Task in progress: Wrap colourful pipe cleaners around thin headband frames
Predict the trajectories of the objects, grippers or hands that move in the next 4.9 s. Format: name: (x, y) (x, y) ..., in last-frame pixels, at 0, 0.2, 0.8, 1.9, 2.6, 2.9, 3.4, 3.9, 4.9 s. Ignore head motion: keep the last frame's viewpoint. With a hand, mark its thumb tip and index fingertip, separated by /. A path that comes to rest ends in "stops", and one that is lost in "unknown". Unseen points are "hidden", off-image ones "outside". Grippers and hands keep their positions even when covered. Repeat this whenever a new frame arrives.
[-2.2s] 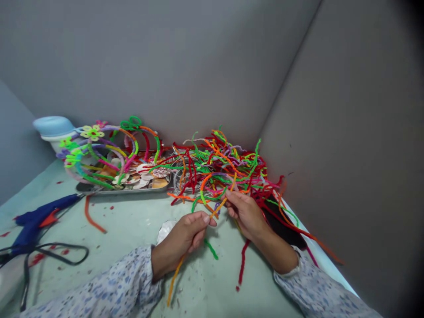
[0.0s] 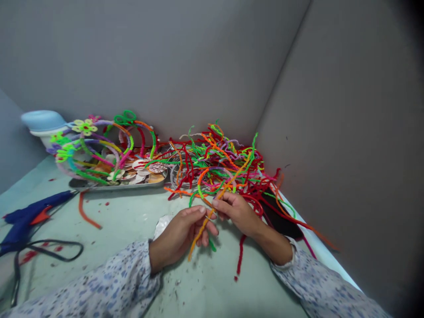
yellow-orange pipe cleaner: (218, 199) (218, 200) (221, 198) (223, 196) (227, 190) (230, 189) (232, 194) (241, 220) (231, 234)
left hand: (208, 208)/(214, 219) (212, 213)/(217, 222) (216, 220)/(212, 226) (217, 219)/(214, 228) (218, 222)/(221, 231) (221, 231)/(221, 238) (225, 238)/(223, 244) (210, 209)/(215, 207) (198, 196)/(196, 200)
right hand: (214, 202)/(216, 210) (214, 203)/(215, 210) (215, 201)/(221, 211) (218, 196)/(223, 209) (227, 189)/(227, 198) (231, 184)/(228, 191) (244, 173)/(237, 179) (226, 192)/(228, 208) (211, 213)/(213, 224)

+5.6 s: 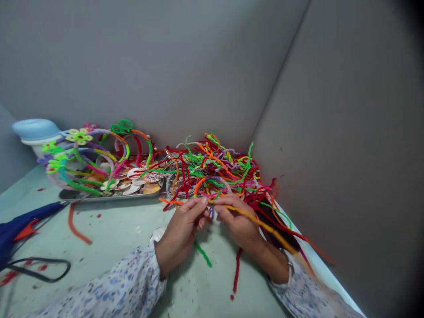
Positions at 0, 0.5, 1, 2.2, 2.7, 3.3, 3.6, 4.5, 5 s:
yellow-orange pipe cleaner: (262, 224) (242, 157) (278, 140) (266, 162) (269, 165) (264, 175) (247, 187) (268, 244) (266, 250)
headband partly wrapped in orange, green and lilac: (212, 178) (212, 178) (220, 161) (213, 165) (216, 162) (205, 177) stops
left hand: (208, 201)/(212, 206) (216, 217)/(216, 223) (210, 212)/(211, 217) (195, 199)/(200, 203) (212, 213)/(211, 208) (203, 206)/(202, 206) (206, 209)/(207, 208) (206, 212)/(208, 211) (205, 212)/(205, 207)
right hand: (217, 206)/(214, 203) (232, 189)/(236, 197) (241, 182)/(241, 187) (223, 198)/(222, 202) (226, 196)/(225, 199) (214, 211)/(213, 211) (231, 193)/(217, 202) (219, 208)/(216, 205) (218, 213)/(211, 209)

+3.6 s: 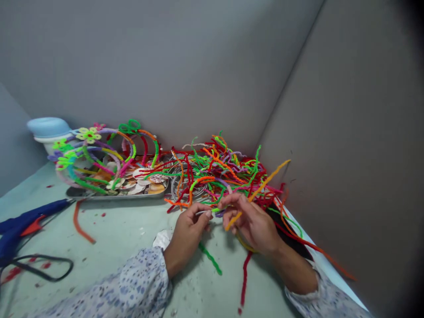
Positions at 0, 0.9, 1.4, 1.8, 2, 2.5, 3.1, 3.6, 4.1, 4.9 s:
yellow-orange pipe cleaner: (258, 190) (280, 254) (278, 260) (275, 260) (272, 263) (275, 264) (252, 273) (252, 275) (241, 277) (234, 277)
right hand: (241, 196)/(225, 205) (227, 212)/(223, 208) (225, 216)/(218, 213) (225, 218)/(218, 212) (224, 219)/(217, 213) (223, 220)/(216, 213) (222, 224)/(213, 220) (219, 228)/(210, 227) (217, 230)/(205, 224) (221, 219)/(212, 210)

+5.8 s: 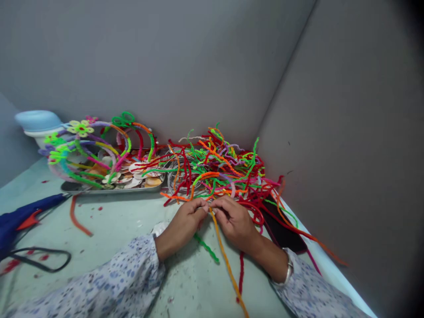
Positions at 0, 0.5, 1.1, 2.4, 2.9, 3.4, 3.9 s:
yellow-orange pipe cleaner: (227, 262) (223, 262) (231, 260) (273, 184) (285, 190) (289, 188) (281, 178)
left hand: (209, 207)/(209, 215) (205, 214)/(205, 215) (210, 212)/(208, 214) (210, 210)/(211, 208) stops
right hand: (218, 210)/(209, 208) (216, 214)/(206, 212) (212, 221)/(207, 210) (217, 205)/(213, 210) (218, 203)/(214, 212) stops

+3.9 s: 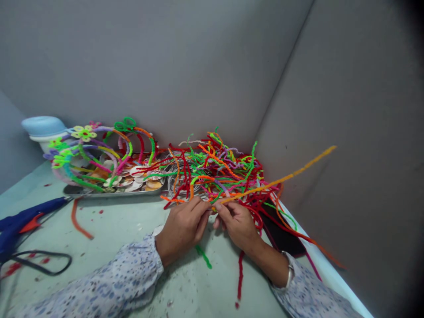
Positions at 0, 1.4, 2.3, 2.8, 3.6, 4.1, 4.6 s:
yellow-orange pipe cleaner: (278, 182) (293, 215) (245, 266) (231, 268) (221, 269) (221, 268) (225, 266)
headband partly wrapped in orange, green and lilac: (209, 178) (211, 179) (221, 170) (218, 181) (219, 191) stops
left hand: (208, 213)/(213, 210) (207, 208)/(211, 211) (212, 204)/(212, 211) (211, 203)/(209, 210) (213, 207)/(211, 211) stops
right hand: (217, 204)/(213, 212) (220, 210)/(214, 208) (222, 219)/(210, 213) (221, 219)/(211, 208) (219, 210)/(213, 203) (218, 212)/(213, 205) (223, 209)/(217, 202)

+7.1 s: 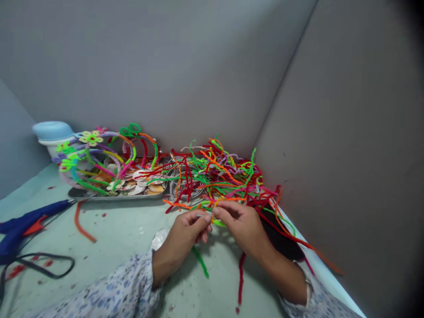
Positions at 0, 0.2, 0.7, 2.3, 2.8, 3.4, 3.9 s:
yellow-orange pipe cleaner: (222, 200) (226, 199) (221, 192) (233, 207) (225, 174) (201, 168) (201, 169)
headband partly wrapped in orange, green and lilac: (219, 202) (219, 204) (221, 197) (221, 192) (220, 186) (220, 197) (217, 196)
left hand: (212, 215)/(213, 228) (216, 219)/(217, 231) (213, 220)/(215, 224) (216, 237)/(224, 243) (207, 217)/(208, 223) stops
right hand: (216, 210)/(213, 208) (216, 211)/(216, 213) (220, 214)/(215, 210) (223, 214)/(221, 193) (244, 207)/(258, 184) (212, 218)/(211, 221) (213, 216)/(210, 221)

